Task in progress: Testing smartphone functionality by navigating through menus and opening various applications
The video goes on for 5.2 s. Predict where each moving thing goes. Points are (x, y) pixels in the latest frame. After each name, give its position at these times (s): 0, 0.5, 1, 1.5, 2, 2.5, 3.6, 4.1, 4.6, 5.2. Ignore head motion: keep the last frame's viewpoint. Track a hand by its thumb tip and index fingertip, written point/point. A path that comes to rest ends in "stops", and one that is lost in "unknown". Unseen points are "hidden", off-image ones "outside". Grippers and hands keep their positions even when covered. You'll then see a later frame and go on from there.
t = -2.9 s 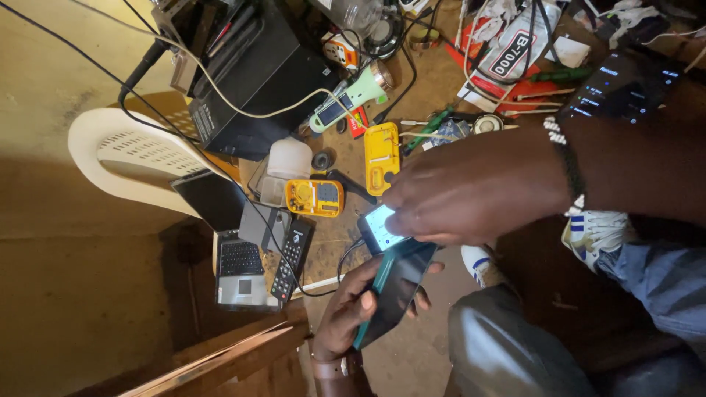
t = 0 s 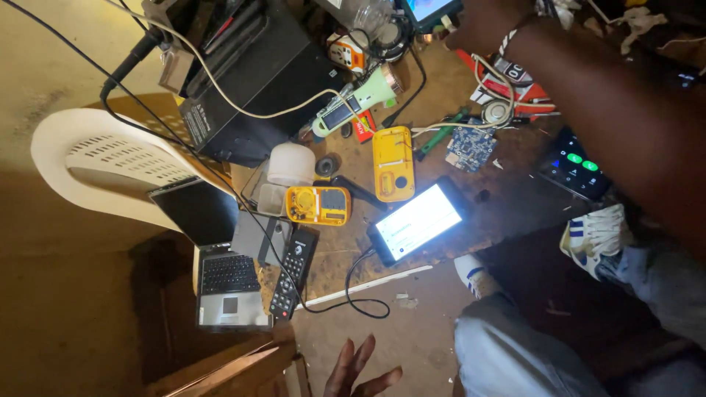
black smartphone: (590, 154) (590, 154) (590, 154) (590, 154) (659, 139) (610, 96) (480, 311) (490, 314) (491, 314) (471, 308)
teal-edged smartphone: (430, 9) outside outside outside outside outside hidden hidden hidden hidden
white charging cable: (331, 92) (338, 91) (327, 86) (373, 72) (443, 110) stops
right hand: (445, 40)/(466, 25) (440, 60)/(454, 62) (409, 44)/(410, 57) (450, 81)/(432, 78) (571, 372)/(563, 352) outside/(694, 229) (506, 349)/(497, 264) (496, 357)/(492, 265) (496, 357)/(482, 286) (517, 339)/(491, 271)

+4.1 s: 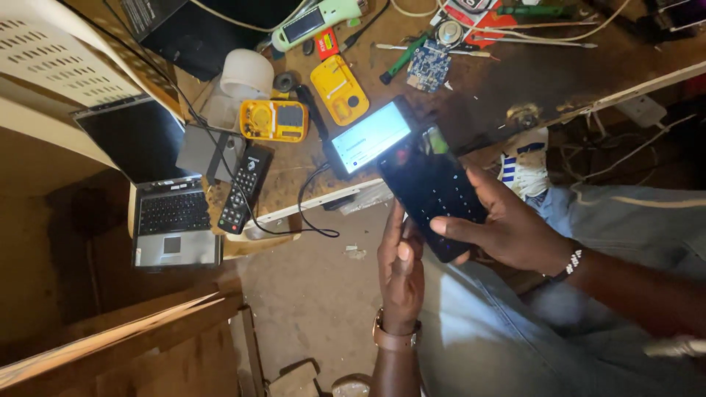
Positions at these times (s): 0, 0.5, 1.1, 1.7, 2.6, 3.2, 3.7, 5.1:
black smartphone: (434, 193) (434, 191) (417, 197) (411, 213) (416, 209) (418, 198) stops
left hand: (400, 246)/(398, 190) (407, 249)/(400, 191) (389, 248)/(380, 191) (404, 222)/(396, 233) (382, 252)/(392, 212) (411, 248)/(385, 193) (413, 245)/(391, 200) (392, 251)/(373, 188)
right hand: (436, 228)/(439, 158) (435, 227)/(429, 171) (453, 227)/(437, 171) (437, 237)/(424, 181) (448, 227)/(430, 171) (442, 238)/(425, 170) (442, 225)/(427, 176) (450, 244)/(430, 174)

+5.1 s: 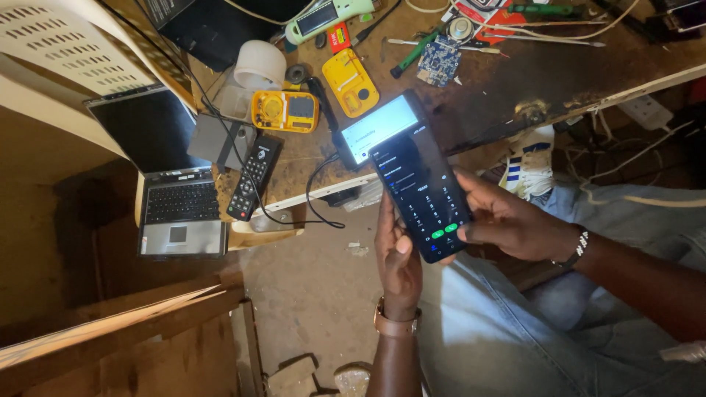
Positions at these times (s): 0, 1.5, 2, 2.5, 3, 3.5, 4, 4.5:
black smartphone: (421, 191) (488, 116) (468, 141) (435, 181) (438, 175) (448, 181) (453, 184) (458, 183)
left hand: (401, 238)/(383, 178) (405, 208)/(402, 190) (414, 213)/(416, 180) (422, 232)/(409, 175) (438, 244)/(407, 177) (449, 244)/(420, 179) (450, 250)/(424, 190) (455, 246)/(430, 189)
right hand: (458, 234)/(440, 165) (514, 136)/(482, 105) (491, 163)/(462, 122) (451, 223)/(436, 157) (456, 182)/(436, 156) (471, 187)/(447, 168) (479, 203)/(450, 170) (479, 205)/(451, 169)

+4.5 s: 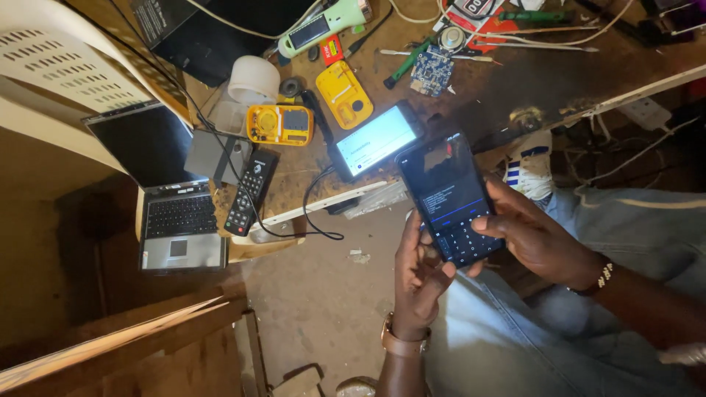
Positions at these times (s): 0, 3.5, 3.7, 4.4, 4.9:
black smartphone: (451, 198) (409, 182) (418, 190) (432, 189) (422, 172)
left hand: (450, 264)/(424, 204) (368, 215)/(382, 175) (373, 231)/(380, 185) (424, 243)/(397, 187) (413, 225)/(389, 178)
right hand: (472, 221)/(444, 184) (471, 126)/(470, 123) (444, 156)/(442, 134) (487, 177)/(469, 202) (462, 173)/(421, 175)

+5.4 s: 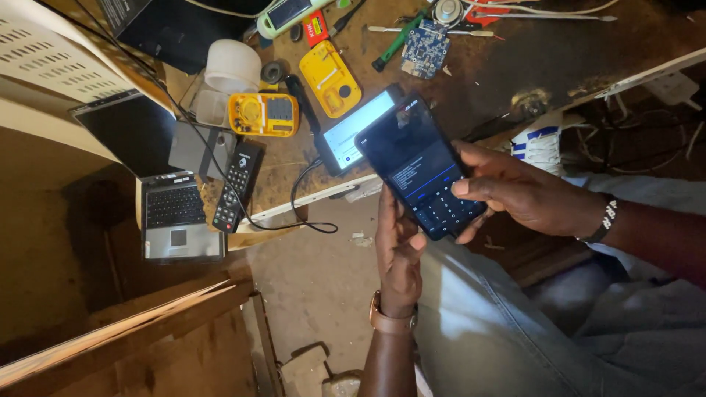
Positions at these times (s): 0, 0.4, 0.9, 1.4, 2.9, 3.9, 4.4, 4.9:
left hand: (421, 236)/(393, 171) (423, 240)/(396, 171) (429, 235)/(389, 179) (428, 242)/(385, 176) stops
right hand: (453, 190)/(417, 161) (453, 194)/(420, 168) (452, 202)/(422, 166) (462, 209)/(424, 168) (448, 219)/(426, 179) (452, 210)/(425, 178) (453, 220)/(427, 182) (452, 223)/(425, 181)

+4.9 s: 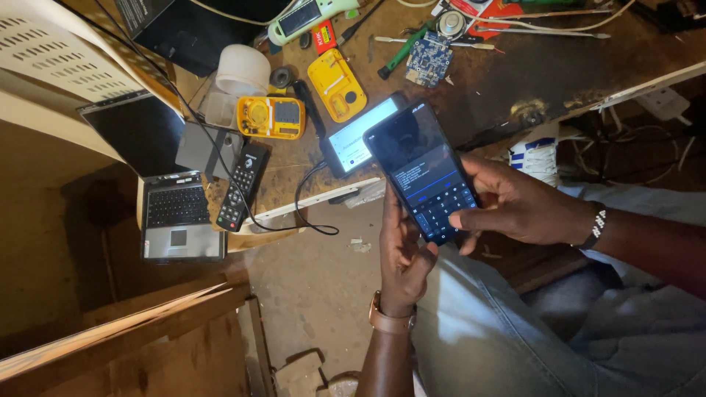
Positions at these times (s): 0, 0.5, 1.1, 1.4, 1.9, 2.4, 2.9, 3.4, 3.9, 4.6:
left hand: (433, 243)/(391, 179) (434, 242)/(391, 178) (433, 242)/(392, 177) (433, 244)/(392, 180) (433, 250)/(392, 177) (434, 244)/(393, 176) (431, 244)/(388, 172) (448, 260)/(385, 178) (416, 248)/(381, 175) (433, 244)/(386, 176)
right hand: (451, 225)/(426, 185) (451, 225)/(425, 181) (451, 226)/(426, 184) (450, 228)/(425, 183) (446, 211)/(422, 172) (457, 174)/(415, 173) (456, 218)/(426, 173) (458, 181)/(425, 173) (454, 229)/(421, 186) (453, 194)/(425, 176)

